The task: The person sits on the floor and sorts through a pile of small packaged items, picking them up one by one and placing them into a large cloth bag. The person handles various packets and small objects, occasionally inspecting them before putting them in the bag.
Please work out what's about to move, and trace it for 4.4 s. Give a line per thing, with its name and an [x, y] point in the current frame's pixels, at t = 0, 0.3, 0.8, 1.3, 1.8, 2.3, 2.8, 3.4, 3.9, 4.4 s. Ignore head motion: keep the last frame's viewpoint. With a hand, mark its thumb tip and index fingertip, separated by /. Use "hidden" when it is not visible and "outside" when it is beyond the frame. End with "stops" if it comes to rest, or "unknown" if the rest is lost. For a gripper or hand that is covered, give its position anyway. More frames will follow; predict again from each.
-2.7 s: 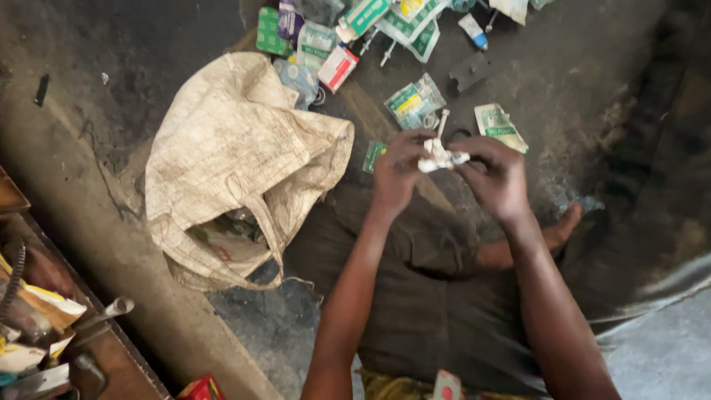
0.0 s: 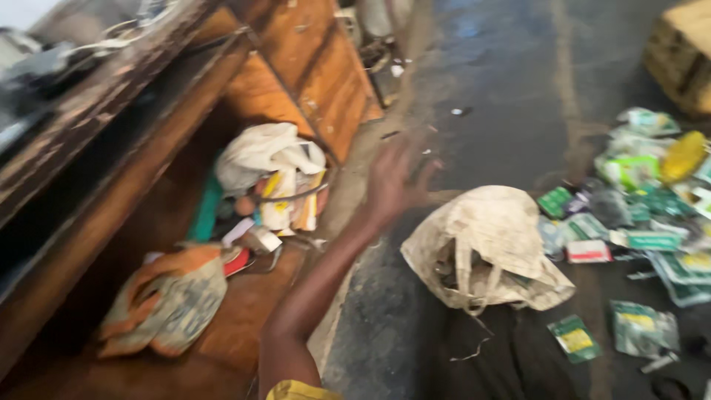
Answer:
white pouch with green label: [702, 349] [702, 349] [702, 349] [702, 349] [702, 349] [702, 349] [702, 349] [702, 349] outside [680, 358]
small green and yellow packet: [574, 338] [574, 338] [564, 342] [556, 346] [570, 353] [629, 389] [598, 392] outside outside outside
left hand: [435, 164]/[429, 130] [594, 386]/[631, 371] [577, 366]/[566, 317] [556, 349]/[561, 327] [573, 347]/[571, 341] [607, 367]/[629, 350] [611, 390]/[611, 387] outside/[611, 378] [617, 394]/[614, 377] [601, 371]/[600, 371]
right hand: [591, 382]/[599, 369] [638, 394]/[634, 365] [595, 399]/[643, 377] [601, 393]/[615, 372] outside outside outside outside outside outside

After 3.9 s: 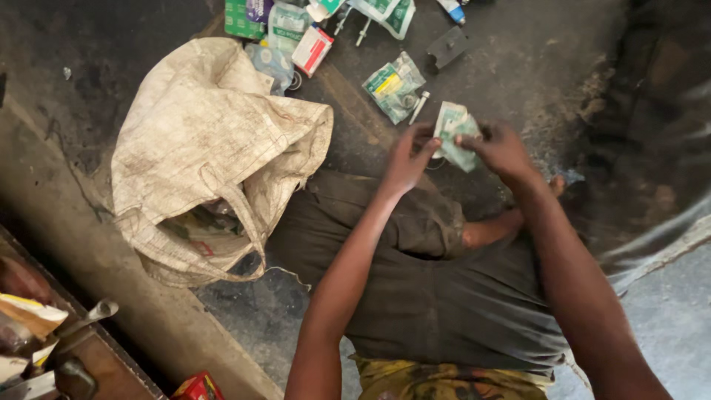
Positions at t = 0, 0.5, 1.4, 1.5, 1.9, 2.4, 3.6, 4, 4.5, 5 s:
cream woven cloth bag: [214, 158] [214, 158] [214, 158] [214, 158] [214, 158] [214, 158] [214, 158] [204, 165] [225, 173] [225, 173]
white pouch with green label: [453, 124] [422, 131] [449, 133] [447, 136] [445, 147] [450, 133] [297, 256] [137, 268] hidden hidden
small green and yellow packet: [464, 150] [485, 134] [492, 132] [491, 133] [475, 140] [497, 134] [410, 172] [274, 153] hidden hidden
left hand: [436, 142]/[427, 128] [417, 136]/[417, 135] [436, 154]/[435, 145] [433, 153]/[433, 145] [433, 157]/[429, 157] [425, 147]/[428, 134] [249, 292]/[240, 260] [17, 159]/[51, 141] [256, 300]/[192, 270] [459, 132]/[418, 90]
right hand: [456, 140]/[456, 133] [484, 123]/[477, 123] [467, 130]/[474, 113] [467, 133]/[470, 110] [457, 140]/[453, 134] [470, 136]/[469, 125] [384, 182]/[391, 147] [240, 212]/[255, 149] [426, 174]/[425, 147] [455, 125]/[446, 105]

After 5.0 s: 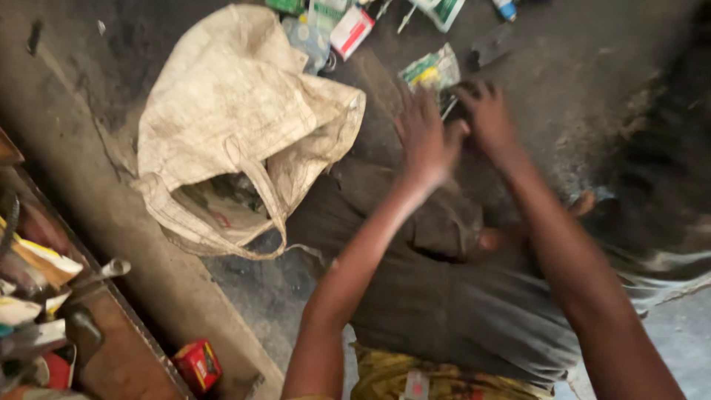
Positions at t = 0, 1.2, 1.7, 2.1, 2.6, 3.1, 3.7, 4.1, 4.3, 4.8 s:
long green and yellow parts packet: [428, 73] [432, 110] [450, 98] [435, 125] [431, 137] [429, 124] [433, 127] [422, 125] [406, 117] [410, 107]
silvery white bolt: [449, 108] [467, 110] [479, 117] [492, 102] [458, 135] [462, 125] [463, 125] [451, 129] [444, 138] [442, 137]
left hand: [469, 121]/[430, 76] [425, 138]/[422, 91] [417, 129]/[414, 103] [403, 123]/[401, 120] [389, 130]/[397, 122] [397, 113]/[391, 100] [415, 117]/[404, 94] [409, 112]/[386, 79] [398, 105]/[377, 80] [402, 106]/[391, 88]
right hand: [465, 116]/[457, 95] [441, 131]/[451, 94] [480, 98]/[474, 102] [482, 94]/[474, 97] [451, 137]/[443, 131] [442, 131]/[441, 125] [443, 128]/[441, 122] [433, 141]/[431, 134] [428, 155]/[429, 148] [426, 144]/[424, 147]

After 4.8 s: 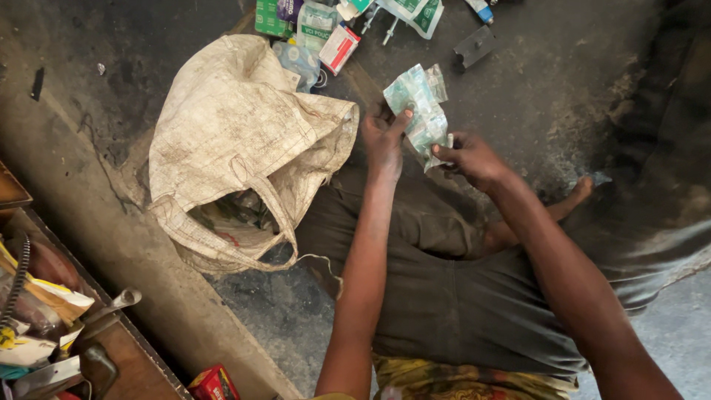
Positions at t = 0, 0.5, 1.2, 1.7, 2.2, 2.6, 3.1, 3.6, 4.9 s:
long green and yellow parts packet: [418, 112] [425, 114] [438, 134] [407, 150] [286, 188] hidden hidden hidden hidden
silvery white bolt: [450, 141] [453, 140] [466, 121] [397, 156] [319, 196] [380, 180] [467, 157] [442, 177] [492, 221]
black rubber seal ring: hidden hidden hidden hidden hidden hidden [458, 168] [430, 167] [449, 242]
thin silver spring ring: hidden hidden hidden hidden hidden hidden [458, 168] [430, 166] [449, 242]
left hand: [410, 112]/[399, 94] [400, 111]/[400, 102] [429, 122]/[421, 109] [377, 113]/[402, 113] [426, 113]/[431, 121] [420, 121]/[426, 127] [441, 167]/[427, 141] [417, 167]/[423, 169] [425, 238]/[437, 232]
right hand: [433, 149]/[432, 151] [434, 145]/[433, 148] [453, 121]/[445, 118] [400, 143]/[401, 128] [297, 165]/[292, 185] [272, 196]/[272, 205] [529, 137]/[452, 138] [446, 193]/[438, 162] [477, 229]/[464, 232]

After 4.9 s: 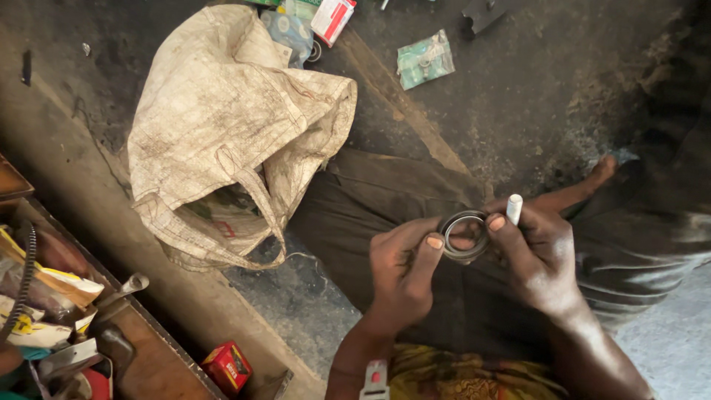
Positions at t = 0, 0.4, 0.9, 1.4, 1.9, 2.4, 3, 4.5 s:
silvery white bolt: [513, 210] [528, 236] [521, 235] [510, 227] [504, 217] [495, 203] [482, 202] [488, 258]
black rubber seal ring: [464, 234] [470, 258] [466, 253] [464, 248] [461, 241] [454, 226] [447, 216] [466, 227]
thin silver spring ring: [464, 234] [473, 260] hidden hidden hidden [455, 225] [448, 217] [464, 227]
left hand: [437, 234]/[451, 225] [448, 269]/[461, 253] [456, 275]/[462, 251] [460, 266]/[461, 248] [461, 251]/[450, 231] [459, 230]/[444, 210] [434, 229]/[439, 211] [461, 245]/[466, 209]
right hand: [496, 219]/[481, 221] [499, 245]/[479, 236] [495, 242]/[479, 234] [488, 237]/[474, 232] [486, 232]/[472, 228] [482, 218]/[469, 212] [466, 220]/[453, 213] [468, 234]/[485, 223]

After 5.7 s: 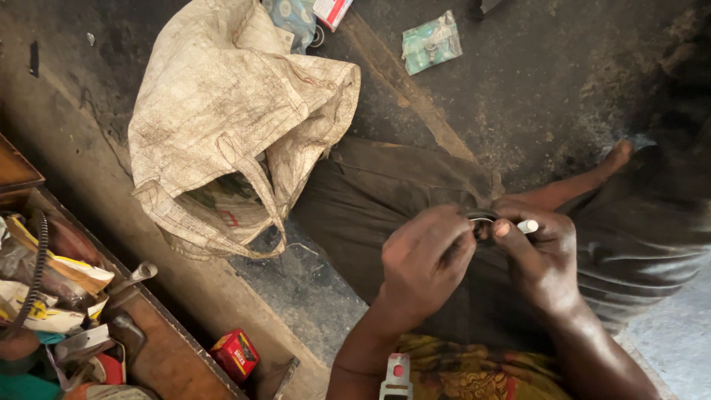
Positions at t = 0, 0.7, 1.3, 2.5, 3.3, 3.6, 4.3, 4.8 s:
silvery white bolt: [527, 227] [520, 231] [516, 180] [473, 124] hidden hidden [487, 126] [477, 120]
black rubber seal ring: [480, 222] [474, 220] [477, 190] [490, 143] [484, 141] [483, 140] hidden hidden
thin silver spring ring: [480, 223] [477, 223] [460, 208] [461, 142] [458, 144] [460, 143] [462, 141] [455, 140]
left hand: [473, 225]/[467, 214] [472, 224]/[459, 215] [447, 203]/[444, 195] [456, 142]/[450, 133] [453, 137]/[454, 126] [456, 138]/[455, 128] [458, 137]/[455, 127] [446, 133]/[449, 126]
right hand: [497, 225]/[485, 228] [491, 227]/[485, 225] [499, 180]/[488, 182] [475, 135]/[477, 125] [470, 141]/[474, 122] [466, 138]/[475, 121] [473, 160]/[466, 144] [475, 167]/[464, 151]

